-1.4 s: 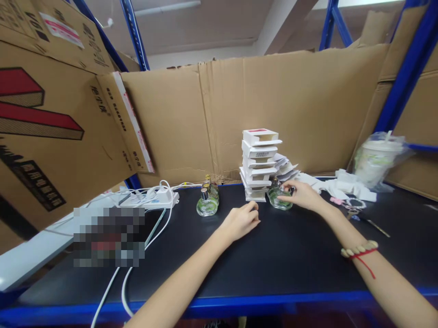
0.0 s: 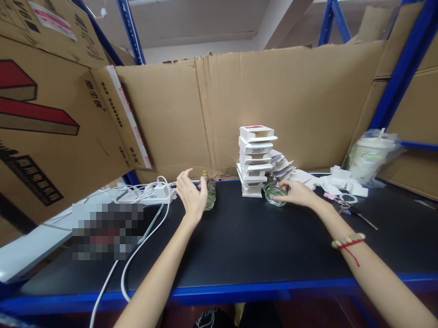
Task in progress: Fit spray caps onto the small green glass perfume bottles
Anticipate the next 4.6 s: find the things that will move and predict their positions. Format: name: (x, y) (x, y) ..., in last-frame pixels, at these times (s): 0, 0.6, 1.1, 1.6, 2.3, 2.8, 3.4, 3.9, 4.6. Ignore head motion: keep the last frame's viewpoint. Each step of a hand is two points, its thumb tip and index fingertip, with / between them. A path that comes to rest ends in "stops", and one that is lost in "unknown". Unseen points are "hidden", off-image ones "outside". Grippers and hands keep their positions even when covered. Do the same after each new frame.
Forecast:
small green glass perfume bottle: (276, 194) (275, 192) (275, 193) (267, 203) (252, 209) stops
small white spray pump: hidden hidden hidden hidden hidden (270, 195) (253, 195) stops
left hand: (201, 179)/(190, 170) (204, 182)/(198, 183) (190, 182)/(191, 183) (200, 183)/(200, 184) (249, 213)/(247, 200) (249, 214)/(248, 200) (250, 214)/(250, 201) stops
right hand: (274, 198)/(279, 192) (275, 193)/(279, 185) (277, 197)/(280, 191) (268, 211)/(281, 202) (281, 198)/(283, 197) (270, 201)/(266, 198) (254, 195)/(247, 191) (252, 199)/(246, 194) (252, 199)/(249, 195)

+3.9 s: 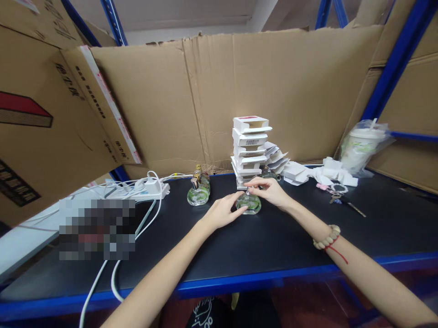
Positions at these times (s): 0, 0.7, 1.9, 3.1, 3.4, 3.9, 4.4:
left hand: (245, 208)/(245, 194) (245, 208)/(245, 196) (247, 208)/(245, 198) (243, 205)/(235, 202) (240, 204)/(236, 198) (240, 202)/(248, 186) (242, 207)/(247, 187)
right hand: (247, 191)/(241, 187) (246, 192)/(243, 188) (246, 194)/(245, 189) (246, 197)/(242, 192) (248, 202)/(243, 196) stops

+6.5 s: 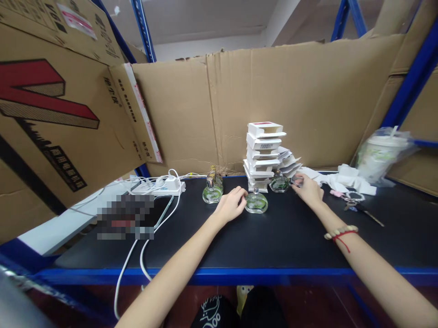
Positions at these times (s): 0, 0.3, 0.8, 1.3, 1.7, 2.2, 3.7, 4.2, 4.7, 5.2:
small green glass perfume bottle: (257, 203) (257, 203) (257, 203) (257, 203) (257, 203) (257, 203) (258, 207) (242, 207) (237, 208) (220, 203)
shiny metal spray cap: (294, 181) (297, 171) (263, 181) (258, 189) (261, 184) (255, 187) (257, 194) (241, 193) hidden hidden
left hand: (241, 198)/(245, 200) (241, 197)/(244, 199) (241, 198)/(249, 186) (245, 198)/(257, 187) (246, 196)/(253, 184) (255, 204)/(250, 197) (257, 208)/(253, 198) (240, 202)/(234, 196) (236, 196)/(244, 190) (216, 192)/(223, 182)
right hand: (292, 185)/(292, 177) (291, 170)/(294, 166) (266, 181)/(263, 177) (261, 185)/(258, 182) (263, 181)/(262, 179) (259, 188)/(253, 181) (256, 201)/(247, 189) (253, 210)/(244, 205) (255, 213)/(247, 205) (257, 209)/(251, 206)

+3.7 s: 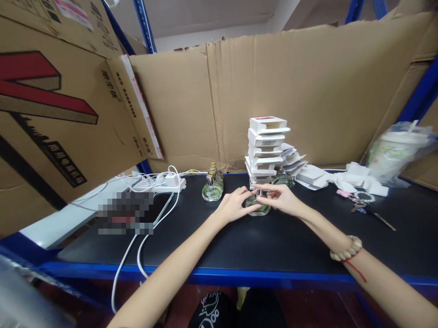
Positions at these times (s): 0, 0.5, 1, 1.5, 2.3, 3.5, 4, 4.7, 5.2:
small green glass perfume bottle: (259, 206) (243, 205) (238, 207) (220, 201) (217, 196) (211, 191) (211, 191) (210, 188) (209, 187)
shiny metal spray cap: (259, 192) (242, 191) hidden hidden (213, 182) (210, 179) stops
left hand: (258, 207)/(254, 196) (240, 201)/(234, 194) (236, 194)/(245, 189) (216, 190)/(224, 180) (218, 183)/(212, 169) (236, 190)/(240, 189) (233, 192)/(238, 193) (221, 193)/(215, 209) (221, 194)/(216, 210)
right hand: (257, 200)/(248, 187) (253, 209)/(245, 203) (256, 212)/(248, 203) (258, 208)/(252, 205) (258, 208)/(253, 204) (283, 180)/(283, 172) (283, 181)/(282, 177) (279, 182)/(282, 178) (282, 187)/(282, 179)

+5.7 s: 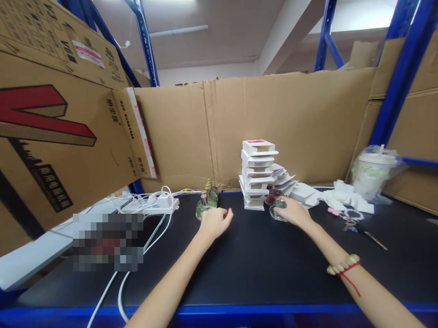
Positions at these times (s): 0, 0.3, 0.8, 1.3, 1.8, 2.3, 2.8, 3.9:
small green glass perfume bottle: (279, 210) (276, 216) (252, 223) (248, 223) (248, 223) (248, 223) (251, 224) (257, 231)
small white spray pump: hidden hidden hidden hidden hidden (279, 209) (256, 206) (254, 215)
left hand: (228, 210)/(225, 225) (232, 214)/(227, 228) (237, 219)/(230, 231) (234, 215)/(226, 228) (235, 215)/(229, 225) (235, 217)/(237, 215) (246, 223)/(246, 218) (251, 228)/(246, 225)
right hand: (275, 208)/(274, 205) (274, 216)/(270, 213) (260, 228)/(245, 216) (282, 211)/(276, 212) (286, 211)/(281, 207) (282, 212)/(278, 211) (257, 207)/(255, 205) (254, 215)/(247, 213)

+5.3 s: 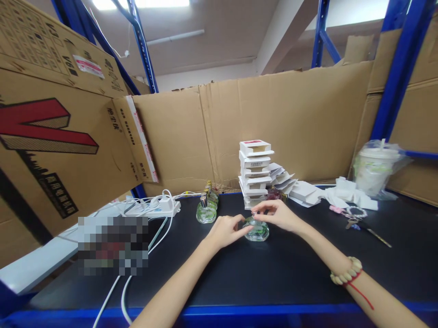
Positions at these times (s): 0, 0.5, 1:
left hand: (248, 228)/(243, 227) (246, 225)/(238, 226) (235, 211)/(237, 207)
right hand: (253, 218)/(249, 213) (260, 207)/(256, 205) (289, 205)/(285, 199)

